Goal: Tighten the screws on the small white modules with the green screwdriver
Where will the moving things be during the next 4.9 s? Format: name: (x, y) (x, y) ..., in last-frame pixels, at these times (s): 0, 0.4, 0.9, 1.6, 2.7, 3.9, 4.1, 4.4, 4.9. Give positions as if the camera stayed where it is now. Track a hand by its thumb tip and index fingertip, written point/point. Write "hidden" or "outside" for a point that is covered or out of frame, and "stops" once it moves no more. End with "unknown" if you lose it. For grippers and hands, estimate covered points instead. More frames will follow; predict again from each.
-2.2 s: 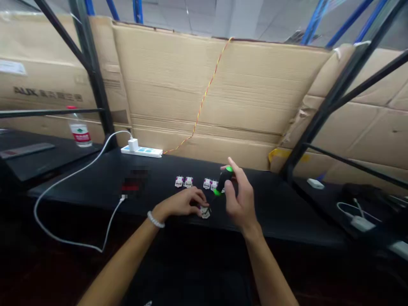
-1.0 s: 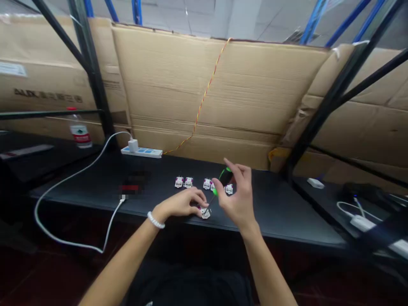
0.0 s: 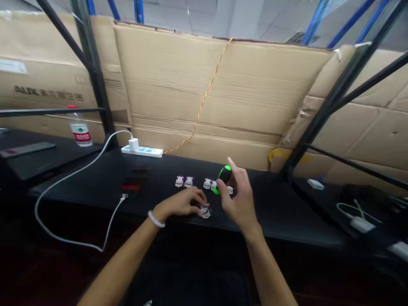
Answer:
green and black screwdriver: (222, 180) (222, 182) (221, 182) (223, 183) (231, 185) (252, 189) stops
small white and purple module: (206, 212) (206, 213) (205, 212) (205, 212) (205, 213) (200, 206) (200, 207) (198, 204) (198, 203)
left hand: (205, 218)/(208, 211) (205, 218)/(208, 211) (204, 218)/(208, 211) (204, 217)/(207, 211) (205, 217)/(209, 210) (200, 208)/(199, 212) (199, 206)/(198, 211) (207, 206)/(205, 209) (202, 203)/(204, 202)
right hand: (220, 180)/(227, 158) (220, 182)/(225, 162) (219, 183)/(224, 161) (218, 181)/(223, 163) (231, 182)/(240, 162) (252, 185)/(262, 167) stops

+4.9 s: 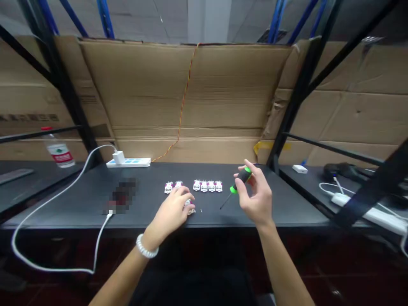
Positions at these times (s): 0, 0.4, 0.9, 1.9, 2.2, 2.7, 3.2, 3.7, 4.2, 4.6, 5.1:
left hand: (193, 206)/(196, 204) (192, 215)/(205, 209) (190, 215)/(208, 213) (189, 197)/(195, 200) (187, 193)/(193, 195) (191, 191)/(198, 183) (201, 188)/(207, 182) (194, 196)/(197, 192) (196, 192)/(195, 192) (194, 193)/(195, 191) (194, 195)/(194, 195)

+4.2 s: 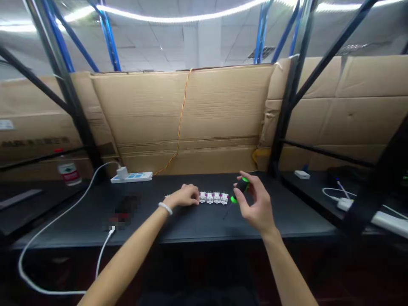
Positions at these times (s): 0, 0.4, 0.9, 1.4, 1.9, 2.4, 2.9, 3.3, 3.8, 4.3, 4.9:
green and black screwdriver: (238, 193) (238, 192) (238, 193) (236, 193) (237, 194) (229, 194) (225, 197) (224, 197) (222, 202) (228, 200) (226, 201)
small white and purple module: (202, 197) (202, 197) (202, 197) (202, 197) (202, 197) (204, 220) stops
left hand: (197, 204)/(196, 204) (195, 205)/(196, 203) (195, 207)/(195, 207) (191, 200)/(192, 203) (203, 203)/(208, 196) (207, 231)/(210, 211) (211, 235)/(211, 217) stops
right hand: (236, 190)/(238, 174) (236, 189)/(238, 174) (235, 190)/(237, 175) (234, 191)/(235, 175) (235, 191)/(237, 174) (227, 191)/(231, 175) (222, 194)/(226, 178) (222, 194)/(227, 177) (218, 196)/(224, 179) (222, 194)/(232, 181) (221, 195)/(230, 182)

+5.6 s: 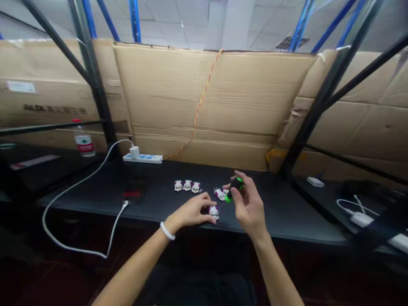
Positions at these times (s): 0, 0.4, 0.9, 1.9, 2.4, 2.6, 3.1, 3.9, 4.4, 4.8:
right hand: (232, 190)/(232, 174) (234, 187)/(237, 175) (242, 187)/(242, 169) (237, 187)/(239, 173) (231, 187)/(237, 173) (240, 187)/(242, 168) (235, 187)/(239, 174) (234, 187)/(240, 171) stops

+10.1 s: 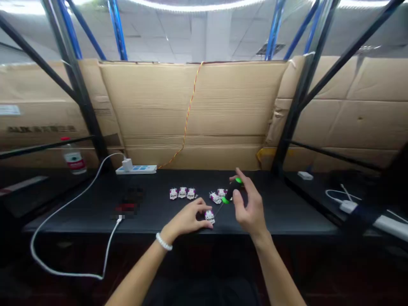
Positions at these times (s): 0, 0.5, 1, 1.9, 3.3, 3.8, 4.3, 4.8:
green and black screwdriver: (230, 192) (229, 192) (230, 191) (242, 188) (221, 193) (220, 193) (208, 191) (215, 194)
left hand: (215, 228)/(214, 212) (215, 228)/(215, 211) (215, 228)/(215, 211) (210, 216)/(210, 223) (202, 221)/(208, 211) (203, 220)/(208, 213) stops
right hand: (235, 189)/(233, 170) (225, 190)/(230, 171) (231, 189)/(234, 168) (242, 185)/(248, 165) (223, 188)/(228, 176) (221, 189)/(226, 177) (207, 186)/(207, 173) (208, 186)/(213, 177)

